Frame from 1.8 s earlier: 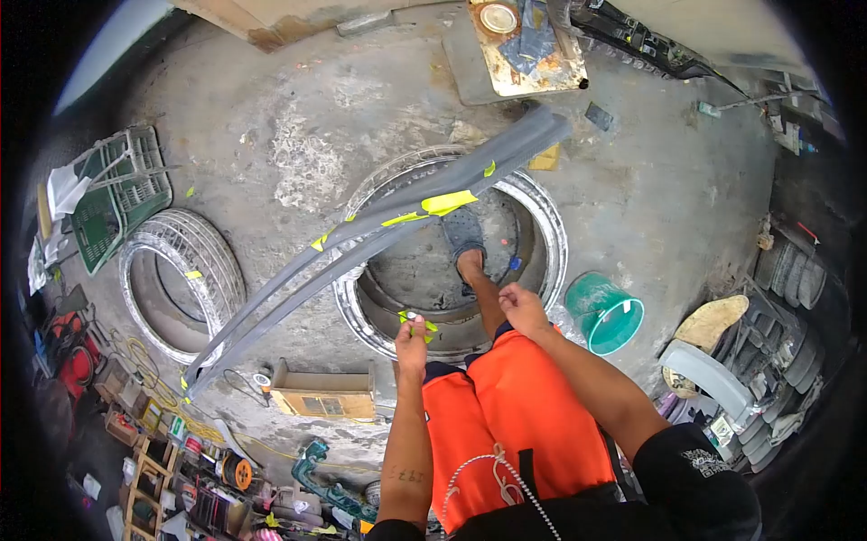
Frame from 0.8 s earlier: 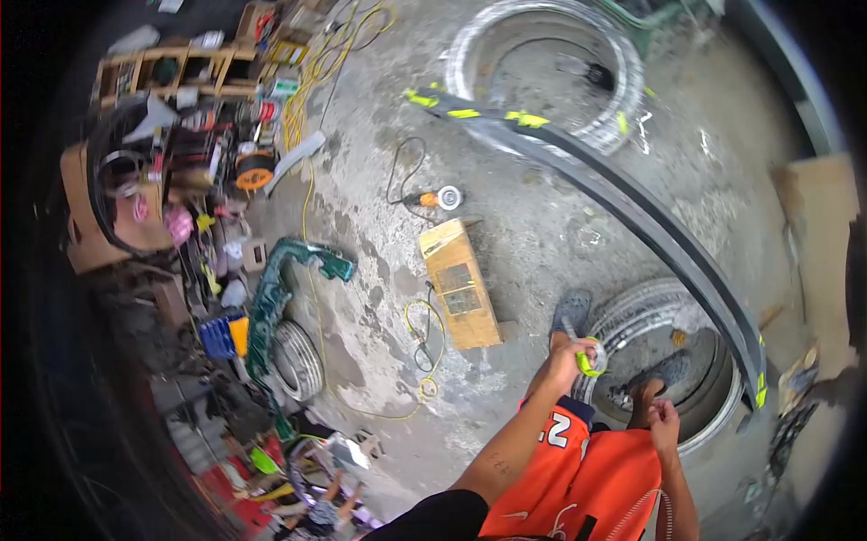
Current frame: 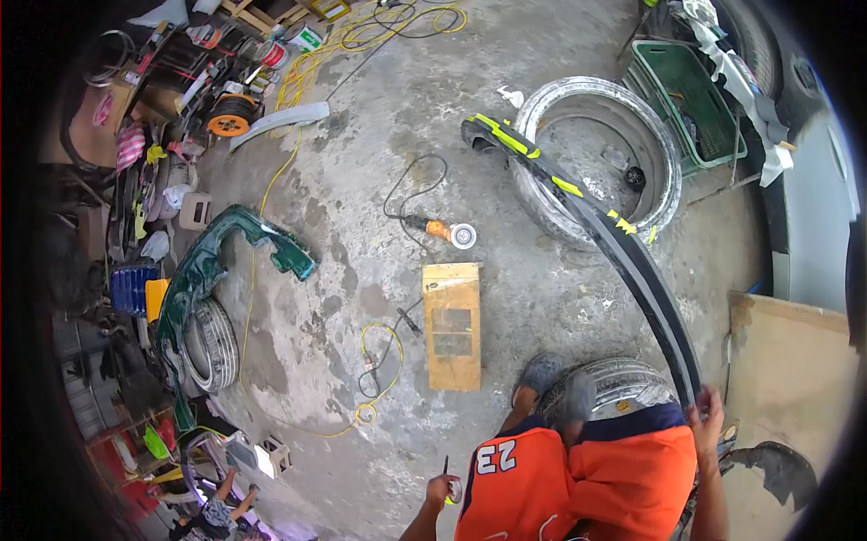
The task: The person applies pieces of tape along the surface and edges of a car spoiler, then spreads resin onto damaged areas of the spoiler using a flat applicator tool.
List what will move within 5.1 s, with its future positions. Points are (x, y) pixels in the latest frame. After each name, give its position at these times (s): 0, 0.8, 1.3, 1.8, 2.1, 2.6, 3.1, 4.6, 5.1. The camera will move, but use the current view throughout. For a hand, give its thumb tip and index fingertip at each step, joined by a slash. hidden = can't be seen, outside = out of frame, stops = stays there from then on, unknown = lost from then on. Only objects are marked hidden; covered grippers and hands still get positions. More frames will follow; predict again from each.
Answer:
long gray car spoiler: (637, 270) (637, 270) (637, 270) (637, 270) (637, 270) (616, 358) (607, 375) (527, 343) (545, 256)
neon green tape roll: (452, 492) hidden hidden (376, 320) (403, 332) hidden hidden hidden hidden
knife with green taped handle: (446, 473) (483, 400) (428, 404) hidden hidden hidden hidden hidden hidden
left hand: (450, 477)/(459, 479) (486, 398)/(497, 409) (439, 405)/(443, 417) (393, 295)/(388, 310) (416, 307)/(411, 321) (456, 368)/(447, 379) (410, 380)/(405, 393) (380, 381)/(377, 380) (409, 382)/(402, 384)
right hand: (693, 410)/(704, 387) (703, 332)/(706, 344) (684, 312)/(692, 314) (612, 425)/(615, 427) (686, 370)/(715, 338) (664, 366)/(656, 360) (652, 417)/(661, 396) (553, 400)/(558, 393) (631, 410)/(636, 415)

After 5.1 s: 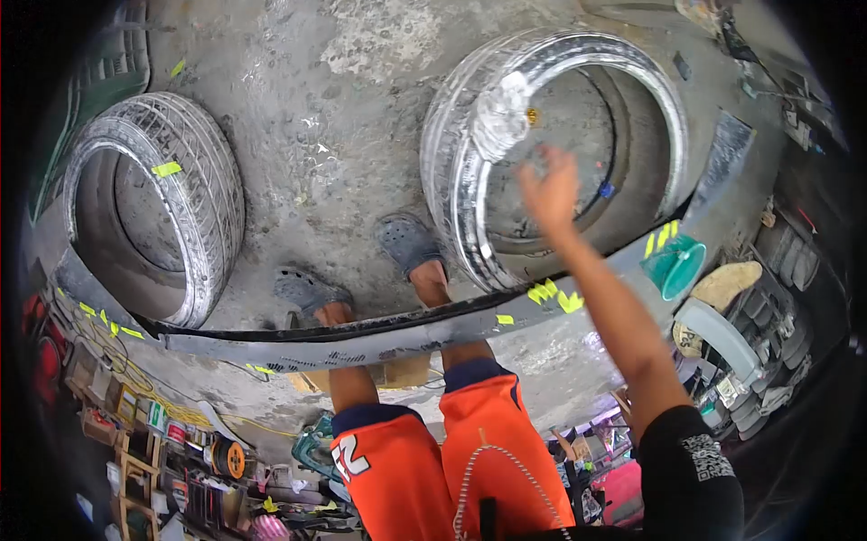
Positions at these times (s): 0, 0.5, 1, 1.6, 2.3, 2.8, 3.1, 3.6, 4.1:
neon green tape roll: hidden hidden (355, 450) hidden hidden (148, 423) (135, 389) (162, 397) (136, 422)
small wooden stool: (366, 376) (366, 376) (366, 376) (357, 385) (253, 458) (162, 398) (149, 364) (169, 371) (171, 371)
brown tape roll: (531, 118) hidden hidden hidden (270, 401) (247, 466) (270, 440) (312, 331) (319, 307)
left hand: (389, 461)/(394, 458) (396, 482)/(401, 483) (329, 441)/(343, 444) (343, 405)/(347, 407) (269, 483)/(267, 481) (161, 425)/(154, 421) (147, 386)/(139, 381) (174, 391)/(165, 388) (141, 419)/(137, 418)
right hand: (521, 166)/(539, 150) (554, 118)/(569, 108) (620, 130)/(632, 111) (579, 199)/(603, 143) (265, 410)/(238, 390) (267, 458)/(245, 451) (295, 435)/(286, 423) (325, 326)/(321, 311) (320, 309)/(325, 293)

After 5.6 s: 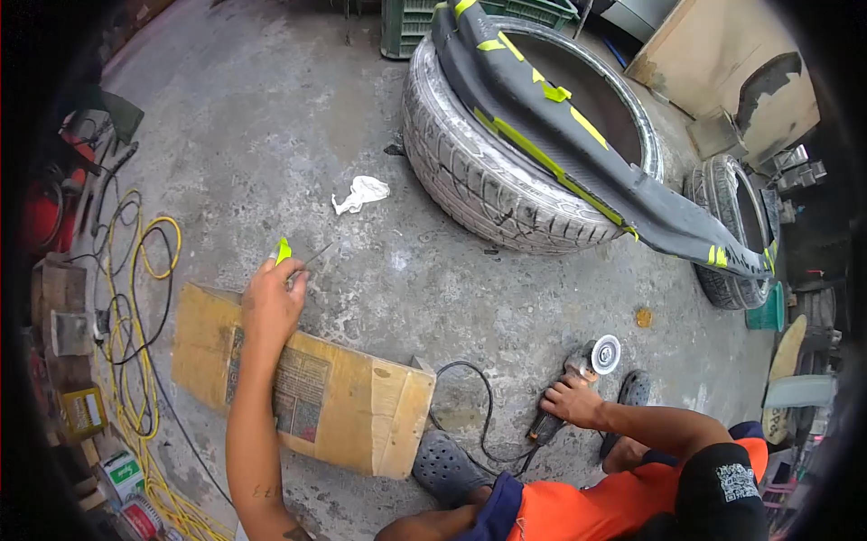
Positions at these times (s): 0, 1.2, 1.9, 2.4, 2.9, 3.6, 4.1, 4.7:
neon green tape roll: (282, 254) (300, 267) (293, 256) (137, 382) (129, 441) (540, 257) (502, 219) (574, 309)
knife with green taped handle: (303, 266) hidden (312, 269) hidden hidden (532, 235) (471, 190) hidden
small wooden stool: (309, 385) (309, 385) (309, 385) (299, 384) (253, 393) (200, 345) stops
orange angle grinder: (574, 387) (588, 484) hidden hidden hidden hidden hidden hidden
left hand: (301, 276)/(295, 265) (311, 290)/(307, 285) (312, 279)/(307, 272) (163, 406)/(161, 387) (169, 483)/(167, 480) (528, 213)/(549, 240) (477, 162)/(516, 197) (490, 178)/(510, 147)
right hand: (557, 408)/(545, 403) (573, 482)/(571, 474) (544, 480)/(539, 451) (399, 441)/(415, 438) (335, 485)/(337, 480) (545, 304)/(547, 256) (507, 269)/(506, 212) (576, 338)/(576, 311)

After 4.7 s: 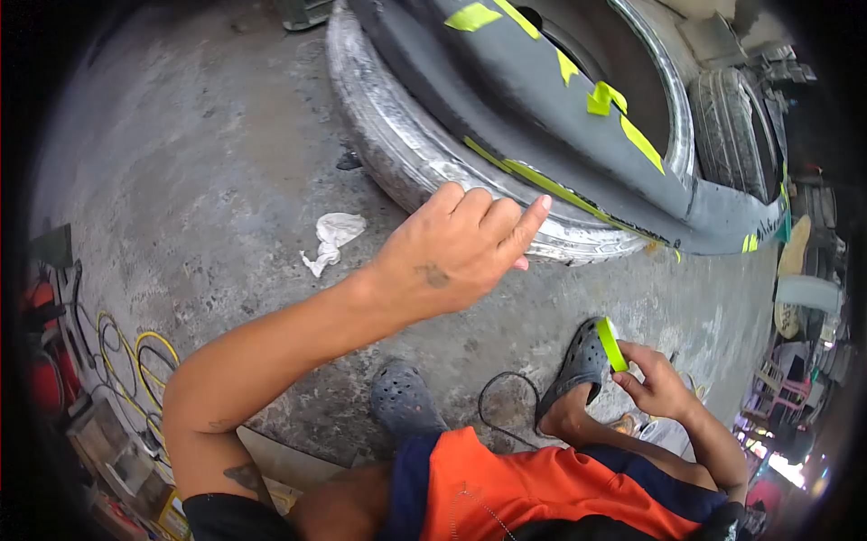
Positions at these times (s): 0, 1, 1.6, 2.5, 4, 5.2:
neon green tape roll: (611, 346) (629, 334) (627, 323) (619, 322) (504, 318) (519, 334)
knife with green taped handle: hidden (529, 212) (503, 223) hidden (505, 201) (505, 201)
left hand: (514, 258)/(537, 205) (498, 217)/(551, 224) (496, 235)/(546, 233) (518, 227)/(557, 223) (498, 341)/(501, 318) (428, 191)/(429, 172)
right hand: (614, 382)/(613, 348) (632, 361)/(630, 333) (631, 349)/(625, 328) (625, 348)/(617, 325) (502, 353)/(493, 301) (539, 367)/(511, 338)

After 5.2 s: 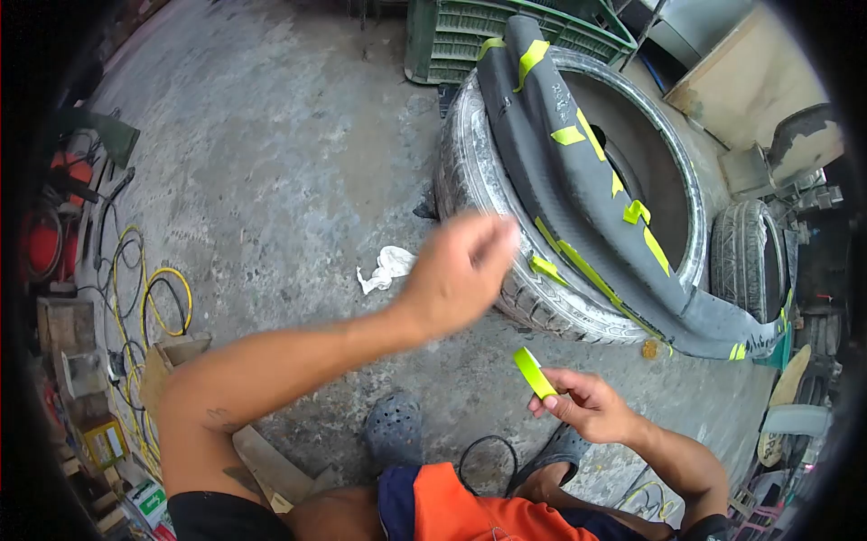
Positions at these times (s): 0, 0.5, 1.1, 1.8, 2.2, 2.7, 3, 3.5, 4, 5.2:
neon green tape roll: (535, 375) (544, 382) (543, 379) (545, 374) (543, 370) (542, 373) (533, 375) (542, 378) (537, 390) (551, 386)
left hand: (515, 238)/(513, 229) (537, 151)/(493, 111) (535, 145)/(501, 97) (552, 378)/(534, 339) (553, 376)/(532, 343) (527, 367)/(533, 349) (535, 383)/(535, 349) (538, 349)/(542, 340) (509, 378)/(504, 376) (509, 376)/(499, 375)
right hand: (546, 404)/(528, 377) (549, 410)/(536, 388) (549, 405)/(537, 387) (550, 406)/(539, 374) (543, 413)/(533, 374) (530, 400)/(530, 364) (540, 416)/(525, 365) (562, 419)/(551, 387) (564, 402)/(547, 377) (547, 371)/(540, 366)

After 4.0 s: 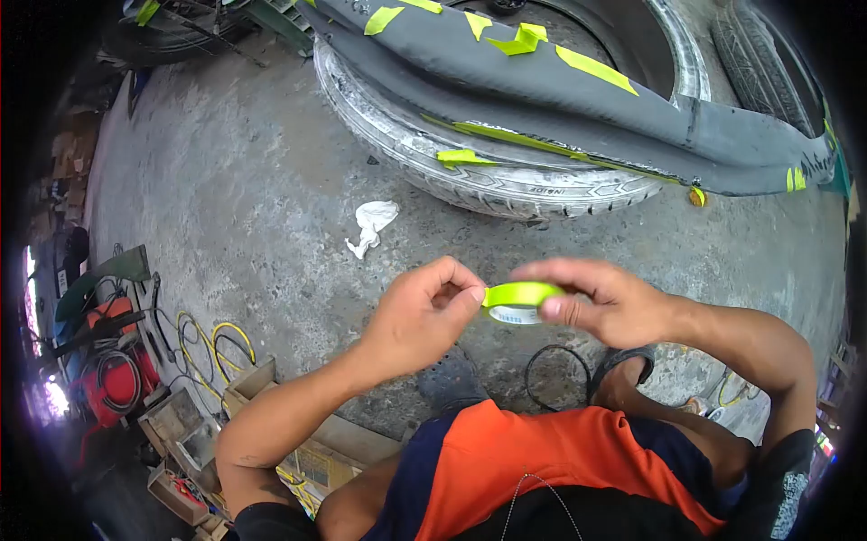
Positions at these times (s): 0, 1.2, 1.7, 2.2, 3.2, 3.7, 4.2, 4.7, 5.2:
neon green tape roll: (523, 302) (551, 287) (558, 299) (609, 301) (558, 265) stops
strip of neon green tape: hidden (503, 293) (515, 310) (405, 216) (438, 88) (443, 85) stops
left hand: (476, 300)/(474, 298) (477, 297)/(471, 298) (493, 324)/(479, 316) (377, 240)/(361, 238) (414, 97)/(400, 86) (414, 91)/(403, 83) (414, 88)/(401, 81) (411, 86)/(399, 79) (410, 86)/(397, 75)
right hand: (541, 315)/(518, 286) (525, 276)/(520, 270) (543, 309)/(540, 305) (605, 336)/(581, 301) (479, 105)/(475, 86) (482, 99)/(473, 82) (491, 96)/(481, 82) (482, 96)/(481, 75) (466, 96)/(476, 80)

